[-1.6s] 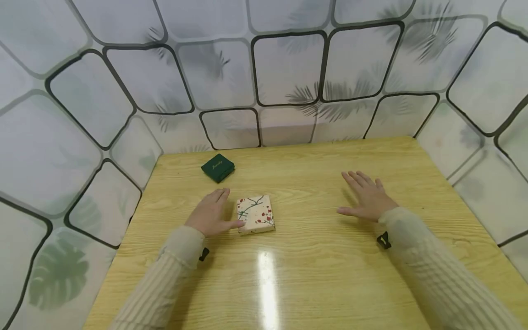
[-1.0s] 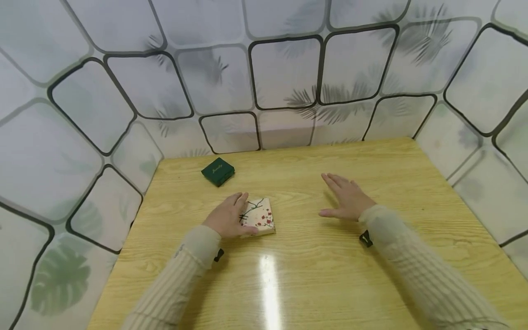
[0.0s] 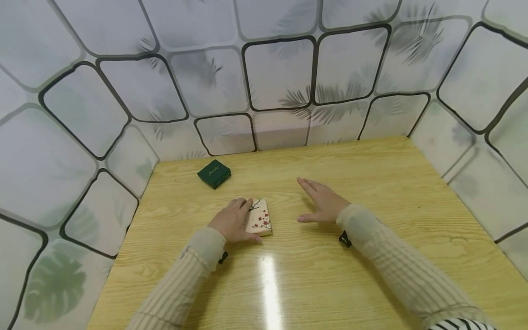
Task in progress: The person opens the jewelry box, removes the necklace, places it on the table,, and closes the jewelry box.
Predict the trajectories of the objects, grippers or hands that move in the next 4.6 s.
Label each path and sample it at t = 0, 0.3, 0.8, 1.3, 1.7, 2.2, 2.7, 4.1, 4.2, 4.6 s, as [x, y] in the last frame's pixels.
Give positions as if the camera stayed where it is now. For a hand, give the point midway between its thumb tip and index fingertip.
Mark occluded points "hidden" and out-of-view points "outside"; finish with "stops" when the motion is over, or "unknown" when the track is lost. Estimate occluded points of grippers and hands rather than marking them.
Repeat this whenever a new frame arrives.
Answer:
cream floral box lid: [254, 217] [255, 217] [260, 216] [263, 216] [268, 216] [273, 215] [276, 215] stops
cream box base with black lining: [255, 224] [255, 223] [261, 223] [264, 222] [269, 223] [274, 222] [277, 222] stops
left hand: [258, 218] [259, 218] [264, 217] [268, 217] [272, 216] [277, 216] unknown
right hand: [297, 198] [295, 200] [293, 204] [290, 209] [287, 212] [286, 213] [287, 215] stops

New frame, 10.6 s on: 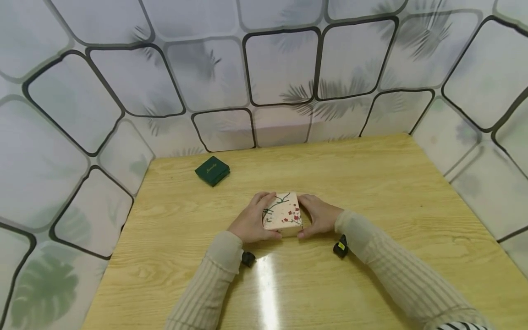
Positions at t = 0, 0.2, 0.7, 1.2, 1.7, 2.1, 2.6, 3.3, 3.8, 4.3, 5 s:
cream floral box lid: [282, 212] [282, 211] [282, 212] [283, 213] [285, 211] [292, 206] [303, 195] [321, 181] [336, 174] [353, 170] [362, 172]
right hand: [293, 216] [294, 215] [294, 208] [292, 209] [295, 207] [303, 201] [313, 193] [332, 181] [347, 174] [364, 168] [372, 170]

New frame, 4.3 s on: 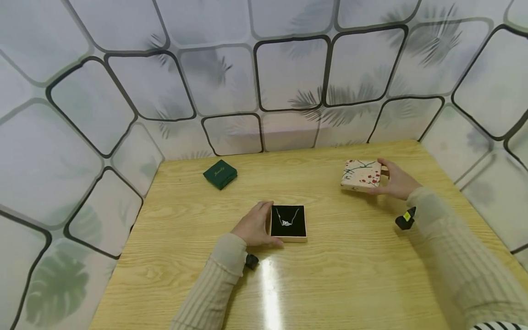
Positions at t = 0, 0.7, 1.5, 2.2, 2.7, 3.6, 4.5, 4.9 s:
cream floral box lid: [361, 175] [370, 178] [372, 180] stops
right hand: [372, 174] [380, 176] [383, 178] [385, 181] [386, 174] [356, 167] [322, 180] [311, 187]

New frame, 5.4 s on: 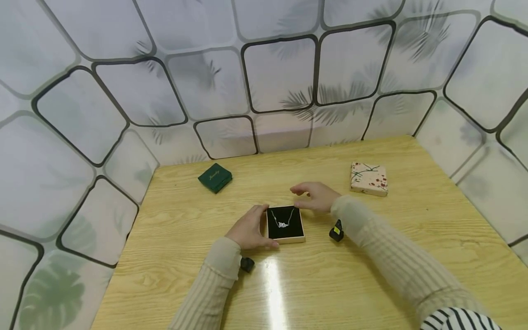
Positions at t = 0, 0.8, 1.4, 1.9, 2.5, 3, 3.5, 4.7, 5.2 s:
silver pendant necklace: [282, 225] [282, 225] [282, 224] [280, 222] [280, 220] [281, 216] [282, 214] [288, 200] [289, 198]
right hand: [292, 196] [280, 218] [282, 222] [281, 221] [282, 222] [282, 216] [285, 216] [289, 200] [291, 198]

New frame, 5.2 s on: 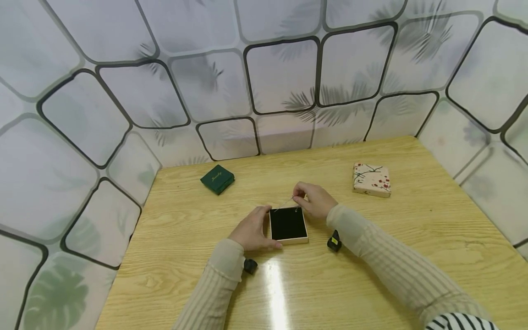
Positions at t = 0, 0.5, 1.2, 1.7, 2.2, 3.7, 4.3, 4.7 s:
silver pendant necklace: [292, 199] [294, 199] [295, 196] [296, 193] [300, 192] [316, 182] [322, 179] [326, 177]
right hand: [293, 199] [292, 197] [295, 197] [298, 194] [301, 192] [316, 181] [323, 178] [326, 177]

